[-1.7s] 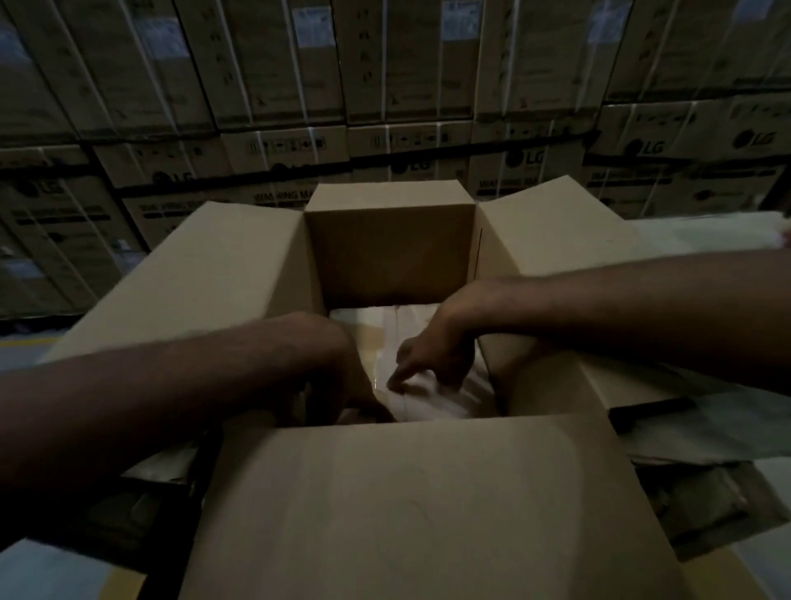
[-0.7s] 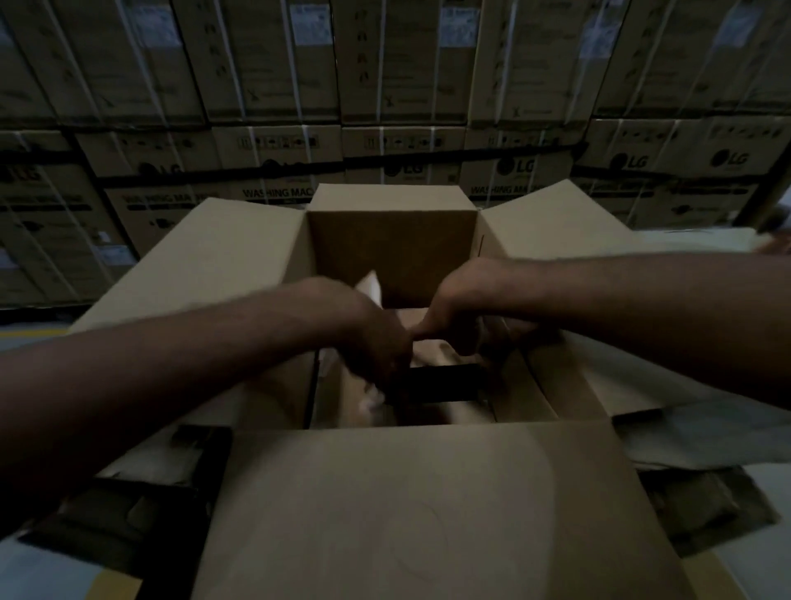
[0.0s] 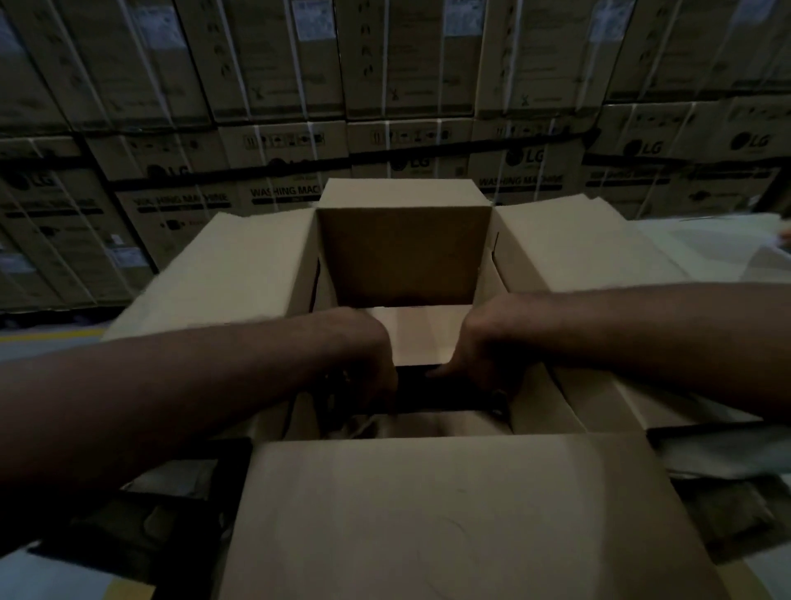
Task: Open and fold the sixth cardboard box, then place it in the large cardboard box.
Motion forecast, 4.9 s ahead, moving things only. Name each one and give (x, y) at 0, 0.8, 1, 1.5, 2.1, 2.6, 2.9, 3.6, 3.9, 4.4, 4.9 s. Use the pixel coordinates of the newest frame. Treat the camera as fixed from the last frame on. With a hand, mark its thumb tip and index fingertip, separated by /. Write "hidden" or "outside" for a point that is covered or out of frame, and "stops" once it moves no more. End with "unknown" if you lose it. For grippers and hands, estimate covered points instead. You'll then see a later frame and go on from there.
small cardboard box with white flaps: (414, 369) (413, 341) (412, 343) (403, 337) (405, 337) (406, 332) (410, 328) (487, 330) (487, 330) (487, 330) hidden
left hand: (351, 400)/(363, 391) (350, 355)/(387, 291) (332, 366)/(384, 312) (331, 329)/(368, 267) (352, 358)/(376, 304) (364, 342)/(382, 291) (370, 330)/(387, 281) (637, 459)/(596, 386) outside outside outside
right hand: (492, 380)/(467, 375) (455, 381)/(451, 368) (451, 399)/(442, 393) (443, 397)/(447, 394) (475, 378)/(449, 345) (459, 327)/(444, 317) (464, 303)/(447, 291) (710, 414)/(678, 387) outside outside outside

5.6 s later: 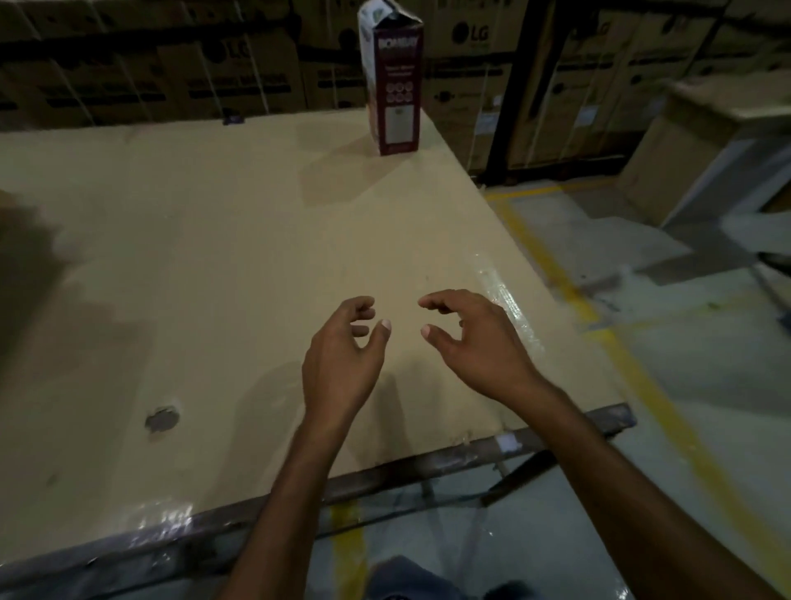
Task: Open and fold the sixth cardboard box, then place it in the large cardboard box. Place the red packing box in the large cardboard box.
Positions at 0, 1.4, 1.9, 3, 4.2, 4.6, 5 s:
red and white Bombay packing box: (393, 79) (393, 79) (393, 79) (378, 85) (431, 343) (327, 465) outside
left hand: (388, 315)/(377, 296) (578, 208)/(557, 189) (519, 118)/(501, 100) (403, 32)/(389, 42) (746, 338)/(656, 354) (699, 521)/outside unknown
right hand: (428, 323)/(425, 299) (567, 205)/(554, 186) (516, 119)/(506, 96) (423, 23)/(407, 33) (699, 232)/(538, 259) (604, 416)/(499, 371) outside

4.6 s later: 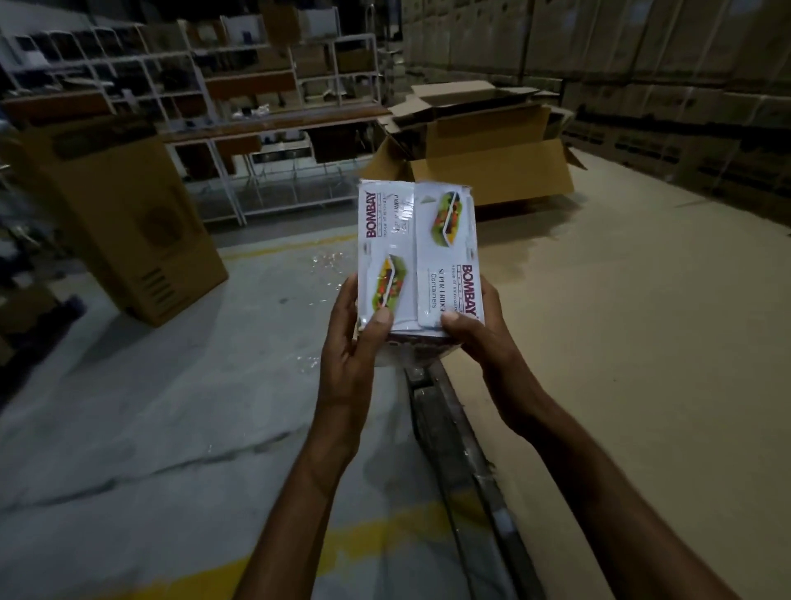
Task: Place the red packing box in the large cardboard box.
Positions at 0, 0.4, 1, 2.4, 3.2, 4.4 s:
red and white Bombay packing box: (418, 270) (307, 265) (295, 164) (420, 37) (465, 111) (462, 115)
left hand: (389, 316)/(365, 274) (282, 323)/(257, 263) (275, 161)/(275, 147) (406, 27)/(415, 22) (452, 100)/(451, 104) (448, 93)/(457, 93)
right hand: (441, 328)/(450, 275) (284, 312)/(325, 247) (302, 158)/(313, 150) (423, 28)/(436, 27) (457, 102)/(464, 101) (466, 95)/(474, 95)

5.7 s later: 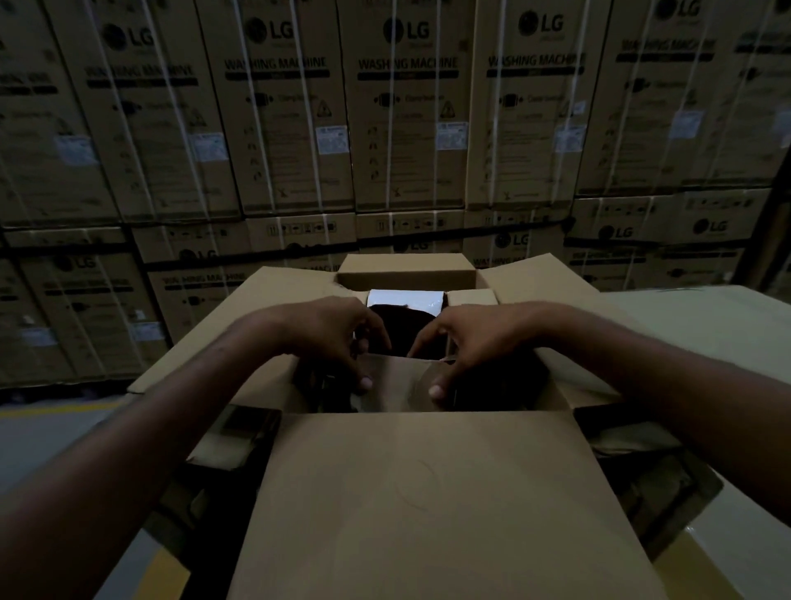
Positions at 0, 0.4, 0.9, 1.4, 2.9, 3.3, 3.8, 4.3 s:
red and white Bombay packing box: (410, 353) (403, 349) (405, 344) (401, 364) (413, 378) (413, 384) (411, 353) (426, 369)
left hand: (375, 383)/(392, 351) (376, 338)/(391, 325) (383, 330)/(390, 273) (372, 318)/(386, 287) (390, 336)/(397, 287) (386, 324)/(398, 291) (379, 333)/(384, 308) (351, 383)/(359, 352)
right hand: (428, 385)/(407, 362) (431, 335)/(399, 321) (433, 317)/(416, 286) (426, 317)/(404, 285) (439, 317)/(415, 291) (441, 317)/(424, 293) (426, 329)/(423, 304) (493, 356)/(490, 346)

